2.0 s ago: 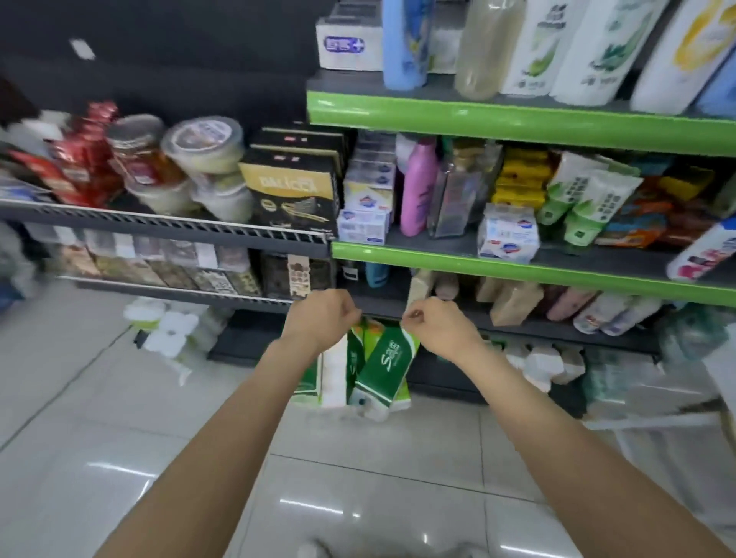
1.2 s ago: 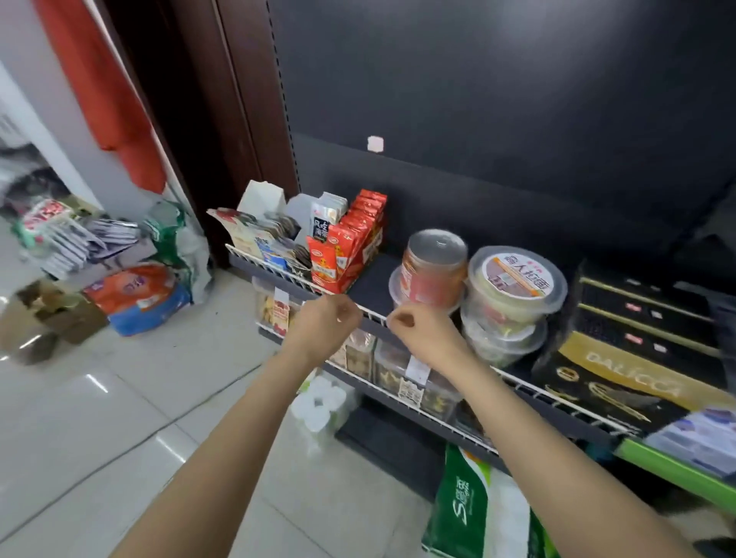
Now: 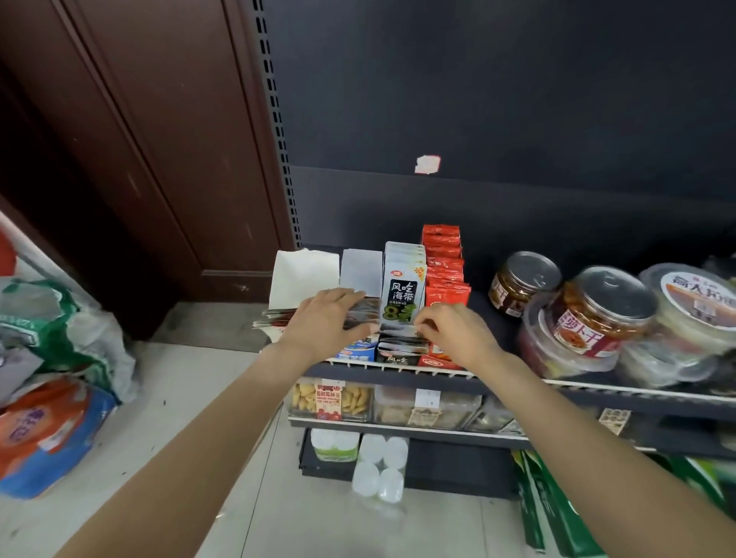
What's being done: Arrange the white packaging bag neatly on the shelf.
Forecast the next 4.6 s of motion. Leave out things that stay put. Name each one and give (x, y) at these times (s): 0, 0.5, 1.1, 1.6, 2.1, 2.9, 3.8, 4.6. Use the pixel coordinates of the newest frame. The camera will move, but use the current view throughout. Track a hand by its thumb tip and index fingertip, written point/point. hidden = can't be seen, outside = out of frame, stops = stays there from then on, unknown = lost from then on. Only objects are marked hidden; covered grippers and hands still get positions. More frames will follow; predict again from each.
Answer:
white seaweed snack packet: (400, 335) (412, 304) (407, 252) (409, 235) (407, 250) (428, 284) (390, 293) (392, 306)
left hand: (376, 322)/(364, 286) (367, 296)/(366, 279) (358, 253)/(361, 259) (365, 257)/(371, 248) (368, 284)/(362, 221) (376, 311)/(365, 272) (362, 311)/(363, 283) (353, 315)/(355, 288)
right hand: (419, 324)/(413, 325) (441, 279)/(435, 281) (472, 232)/(464, 245) (463, 262)/(455, 238) (466, 260)/(467, 220) (447, 264)/(440, 255) (410, 297)/(404, 286) (412, 328)/(408, 327)

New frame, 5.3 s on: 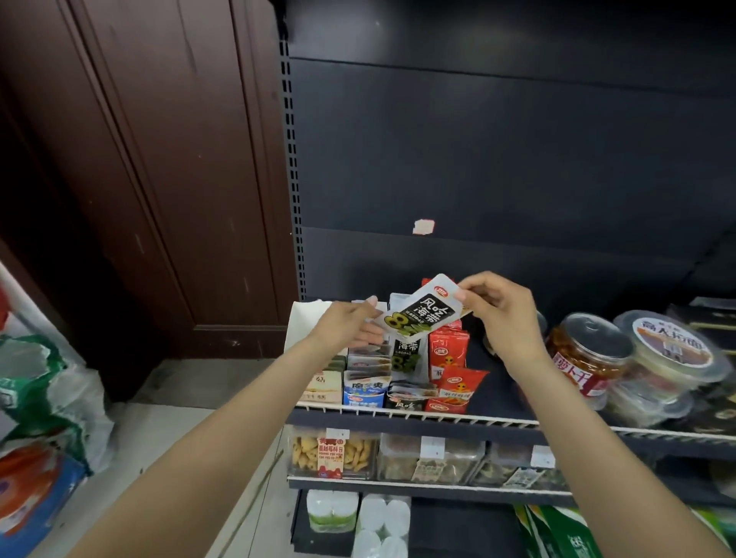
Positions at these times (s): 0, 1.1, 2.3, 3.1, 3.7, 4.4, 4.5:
white seaweed snack packet: (421, 311) (421, 294) (409, 354) (407, 345) stops
white seaweed snack packet: hidden hidden hidden hidden (410, 372) (434, 302) (433, 303)
left hand: (376, 298)/(384, 316) (380, 315)/(370, 264) (377, 367)/(376, 335) (379, 371)/(375, 332) (377, 371)/(374, 334) (389, 310)/(392, 310) (385, 307)/(389, 303)
right hand: (456, 290)/(453, 291) (482, 301)/(471, 272) (421, 335)/(412, 332) (423, 354)/(417, 337) (426, 353)/(412, 355) (478, 294)/(470, 291) (476, 302)/(470, 297)

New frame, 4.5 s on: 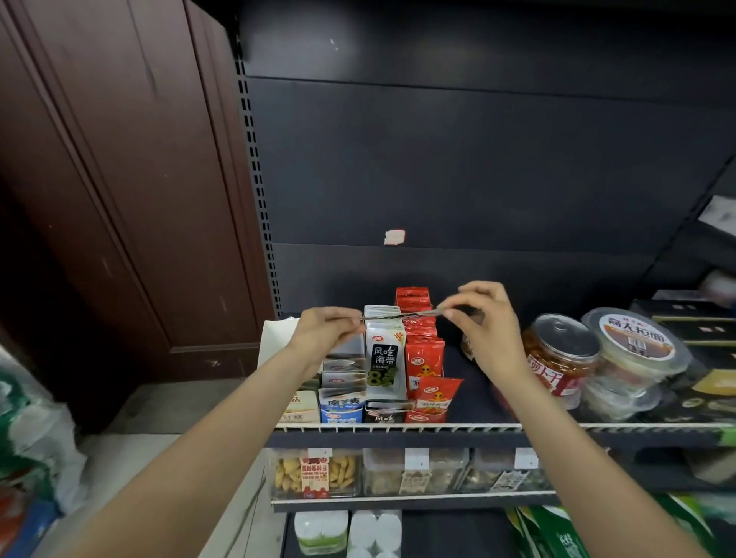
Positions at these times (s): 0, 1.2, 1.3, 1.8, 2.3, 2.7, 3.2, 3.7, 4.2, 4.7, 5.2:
white seaweed snack packet: (403, 315) (394, 311) (394, 313) (407, 343) (386, 350) (382, 368) stops
white seaweed snack packet: hidden hidden hidden hidden hidden hidden hidden (380, 396) (382, 396) (399, 354) (401, 318)
left hand: (356, 322)/(360, 317) (357, 329)/(344, 281) (358, 330)/(349, 290) (366, 380)/(358, 338) (355, 387)/(352, 344) (355, 388)/(353, 345) (354, 384)/(350, 346) (349, 390)/(343, 350) (348, 391)/(343, 352) (346, 344)/(350, 326) (359, 320)/(363, 331)
right hand: (443, 312)/(436, 307) (447, 312)/(437, 290) (452, 314)/(440, 293) (430, 324)/(426, 317) (397, 319)/(391, 313) (391, 342)/(385, 338) (393, 345)/(387, 337) (390, 400)/(387, 389) (398, 390)/(391, 392) (427, 321)/(420, 319) (443, 298)/(434, 300)

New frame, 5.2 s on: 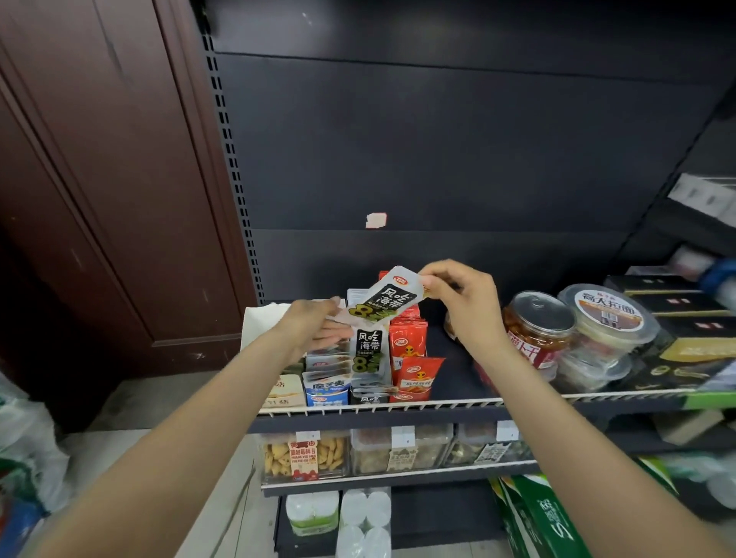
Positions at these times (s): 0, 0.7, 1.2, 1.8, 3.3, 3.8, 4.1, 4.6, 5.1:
white seaweed snack packet: (383, 299) (400, 320) (383, 307) (383, 323) (365, 343) (365, 349) stops
white seaweed snack packet: hidden hidden hidden hidden hidden (365, 378) (370, 384) (374, 366) (389, 331)
left hand: (341, 302)/(347, 313) (364, 314)/(359, 275) (346, 307)/(340, 277) (342, 356)/(334, 323) (338, 368)/(335, 330) (335, 368)/(335, 335) (335, 373)/(334, 338) (338, 369)/(335, 336) (354, 351)/(351, 325)
right hand: (424, 277)/(415, 280) (439, 313)/(434, 301) (427, 317)/(423, 294) (410, 304)/(408, 295) (385, 317)/(383, 311) (378, 374)/(372, 363) (388, 380)/(380, 376) (392, 350)/(388, 351) (422, 302)/(415, 301)

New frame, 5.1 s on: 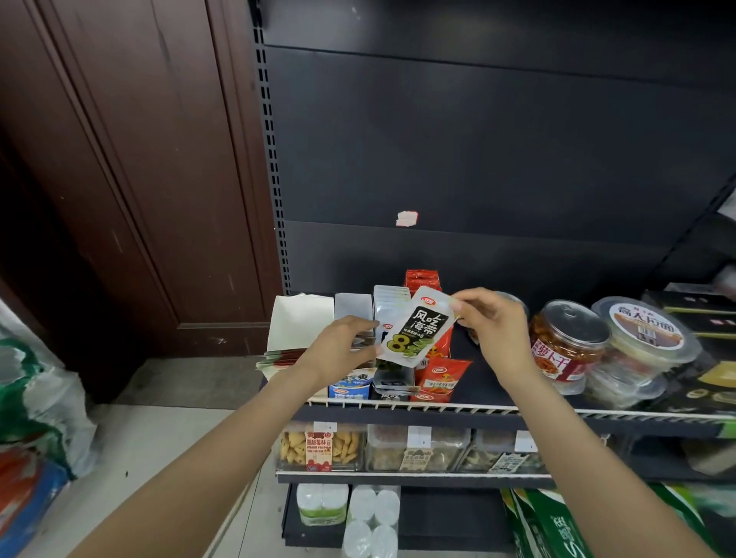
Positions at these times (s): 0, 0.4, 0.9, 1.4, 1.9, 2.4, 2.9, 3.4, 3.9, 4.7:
white seaweed snack packet: (419, 328) (426, 305) (420, 317) (425, 315) (412, 343) (393, 347) (391, 343) (392, 342) (396, 351) (396, 351)
white seaweed snack packet: hidden hidden hidden hidden hidden hidden hidden hidden (395, 381) (373, 311)
left hand: (380, 346)/(378, 320) (383, 312)/(389, 321) (375, 328)/(377, 283) (378, 328)/(374, 300) (369, 363)/(365, 324) (367, 360)/(364, 325) (366, 358)/(365, 325) (372, 362)/(379, 327) (385, 373)/(390, 371) (333, 283)/(338, 289)
right hand: (453, 301)/(446, 300) (477, 291)/(469, 287) (460, 331)/(458, 295) (468, 311)/(459, 295) (434, 319)/(429, 312) (410, 326)/(406, 327) (410, 315)/(406, 311) (408, 334)/(404, 312) (412, 343)/(407, 316) (413, 326)/(408, 306)

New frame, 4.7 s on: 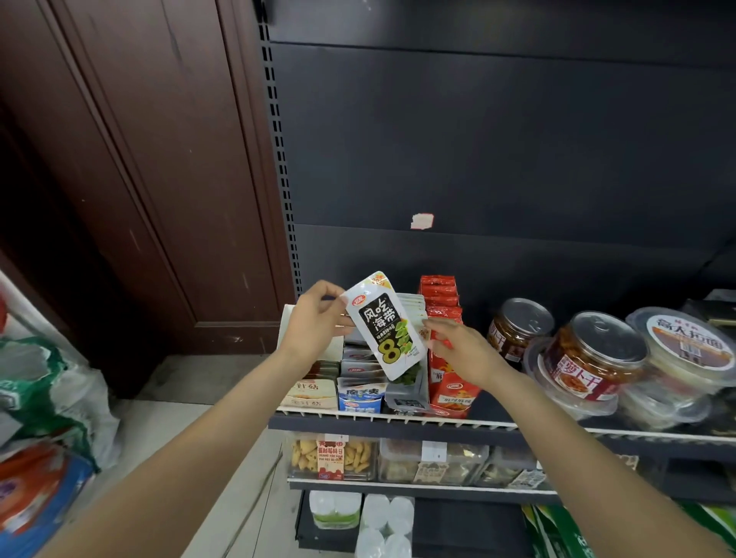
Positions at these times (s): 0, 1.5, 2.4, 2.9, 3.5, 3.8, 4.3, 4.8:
white seaweed snack packet: (383, 326) (415, 332) (410, 363) (409, 367) (411, 354) stops
left hand: (341, 295)/(346, 302) (365, 328)/(374, 304) (395, 328)/(401, 323) (407, 347)/(407, 318) (410, 397)/(410, 399) (400, 377)/(399, 386) (406, 362)/(402, 359) (396, 369)/(397, 369)
right hand: (427, 340)/(422, 316) (454, 347)/(457, 306) (458, 372)/(451, 366) (459, 368)/(451, 361) (460, 382)/(451, 375) (459, 383)/(452, 376) (447, 353)/(440, 333) (426, 348)/(418, 322)

